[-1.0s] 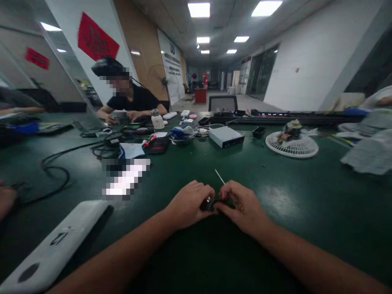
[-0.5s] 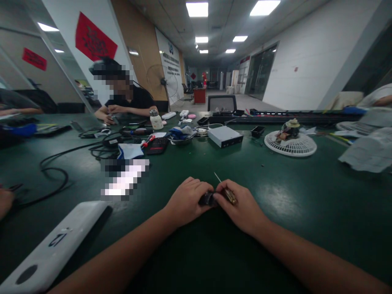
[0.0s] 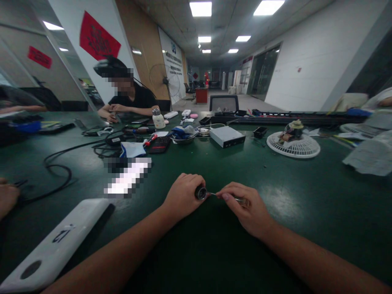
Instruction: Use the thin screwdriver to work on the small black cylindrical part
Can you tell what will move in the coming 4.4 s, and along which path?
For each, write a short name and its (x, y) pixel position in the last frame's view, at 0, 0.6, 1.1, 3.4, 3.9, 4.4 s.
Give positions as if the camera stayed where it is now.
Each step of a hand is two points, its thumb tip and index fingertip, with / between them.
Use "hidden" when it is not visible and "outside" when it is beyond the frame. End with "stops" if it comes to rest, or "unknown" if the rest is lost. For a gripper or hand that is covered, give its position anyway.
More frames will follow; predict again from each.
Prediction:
thin screwdriver with amber handle: (232, 198) (228, 205) (227, 202) (222, 193) (225, 191) (236, 182)
small black cylindrical part: (200, 193) (200, 195) (202, 193) hidden hidden (215, 189)
right hand: (222, 196)/(215, 197) (218, 205)/(210, 207) (216, 201)/(211, 207) (216, 197)/(213, 198) (223, 198)/(218, 196) (226, 189)/(227, 186)

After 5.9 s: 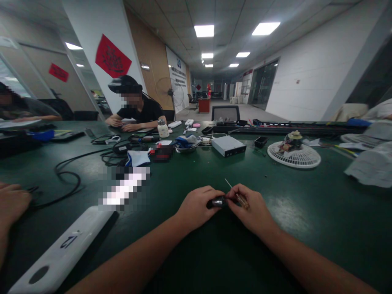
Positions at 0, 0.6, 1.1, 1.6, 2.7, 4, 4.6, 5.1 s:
thin screwdriver with amber handle: (237, 194) (238, 193) (237, 195) (235, 196) (239, 199) (236, 205) (235, 203) (234, 202)
small black cylindrical part: (216, 202) (219, 203) (216, 200) (216, 198) (208, 194) stops
left hand: (220, 208)/(225, 197) (218, 207)/(228, 199) (218, 204)/(223, 196) (219, 204)/(223, 195) (209, 196)/(213, 191) stops
right hand: (230, 201)/(229, 200) (228, 201)/(231, 199) (229, 202)/(230, 201) (230, 204)/(229, 202) (232, 197)/(222, 196) (228, 199)/(222, 208) (229, 197)/(223, 206) (229, 197)/(224, 205)

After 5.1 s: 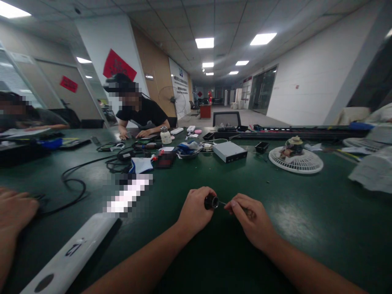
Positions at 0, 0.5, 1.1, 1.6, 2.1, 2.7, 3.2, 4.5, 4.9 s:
thin screwdriver with amber handle: (236, 209) (236, 209) (236, 210) (237, 210) (235, 212) (239, 210) (238, 201) (234, 201) (242, 210)
small black cylindrical part: (211, 202) (211, 202) (212, 203) (212, 203) (212, 205) (212, 206) (212, 206) (218, 215) (211, 205)
left hand: (212, 205)/(216, 201) (211, 206)/(216, 201) (211, 207)/(216, 201) (211, 208)/(217, 202) (209, 210)/(217, 205) (207, 209)/(216, 206) (213, 212)/(216, 203) (222, 220)/(226, 215) (213, 207)/(215, 204)
right hand: (231, 204)/(226, 212) (231, 203)/(227, 214) (231, 203)/(226, 211) (232, 202)/(226, 214) (230, 204)/(224, 215) (231, 202)/(232, 218) (233, 209)/(230, 209) (225, 212)/(227, 208) (242, 202)/(229, 211)

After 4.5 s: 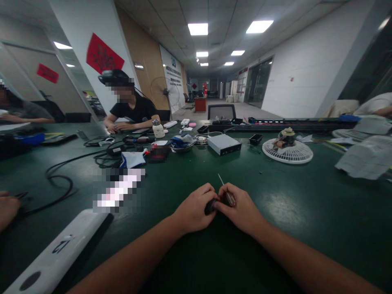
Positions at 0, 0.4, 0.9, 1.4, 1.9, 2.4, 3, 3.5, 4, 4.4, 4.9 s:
thin screwdriver with amber handle: (227, 191) (233, 199) (231, 203) (231, 206) stops
small black cylindrical part: (211, 206) (204, 196) (205, 197) (205, 199) stops
left hand: (215, 210)/(219, 205) (206, 198)/(208, 195) (206, 199)/(209, 196) (209, 200)/(213, 198) stops
right hand: (217, 203)/(220, 199) (233, 192)/(221, 201) (225, 195)/(217, 207) (225, 197)/(217, 211) (225, 198)/(218, 212) (225, 198)/(219, 212) (223, 199)/(218, 210) (221, 205)/(216, 213) (223, 200)/(217, 209) (223, 200)/(218, 210) (221, 202)/(218, 214)

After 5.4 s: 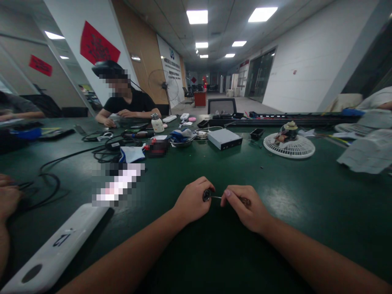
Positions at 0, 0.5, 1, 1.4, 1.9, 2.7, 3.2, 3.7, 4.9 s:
thin screwdriver with amber handle: (232, 199) (231, 198) (229, 201) (241, 174) (230, 182) (226, 184) (230, 180) (230, 181) (231, 196)
small black cylindrical part: (207, 195) (207, 195) (206, 195) (205, 191) (205, 187) (203, 186) (207, 190) (214, 197) (207, 188)
left hand: (207, 196)/(215, 194) (207, 196)/(214, 195) (208, 196)/(214, 195) (207, 193)/(210, 187) (213, 191)/(208, 186) (209, 186)/(208, 186) (211, 194)/(213, 189) (220, 202)/(221, 194) (206, 191)/(210, 188)
right hand: (225, 194)/(222, 208) (224, 193)/(221, 206) (223, 197)/(220, 206) (232, 180)/(232, 179) (226, 194)/(224, 188) (226, 199)/(219, 194) (225, 194)/(222, 189) (223, 195)/(222, 191) (225, 193)/(219, 197)

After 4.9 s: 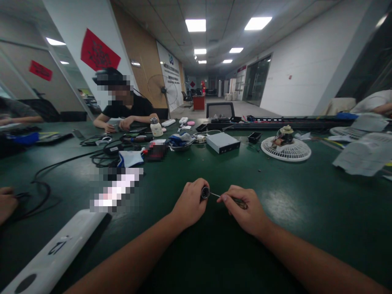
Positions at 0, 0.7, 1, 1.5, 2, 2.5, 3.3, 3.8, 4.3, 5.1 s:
thin screwdriver with amber handle: (229, 200) (227, 195) (227, 196) (225, 199) (227, 199) (227, 197) (230, 199) (230, 197) (227, 202) (226, 192)
left hand: (204, 195)/(208, 192) (205, 195)/(209, 191) (205, 195)/(209, 192) (206, 196)/(209, 192) (205, 196)/(209, 192) (206, 196)/(210, 192) (212, 199)/(214, 197) (213, 199)/(213, 195) (210, 199)/(212, 197) (201, 197)/(205, 184)
right hand: (223, 198)/(217, 202) (222, 195)/(216, 198) (222, 195)/(217, 201) (221, 198)/(216, 204) (222, 197)/(218, 204) (222, 197)/(217, 204) (222, 199)/(220, 208) (224, 196)/(221, 208) (221, 200)/(218, 211) (227, 202)/(224, 201)

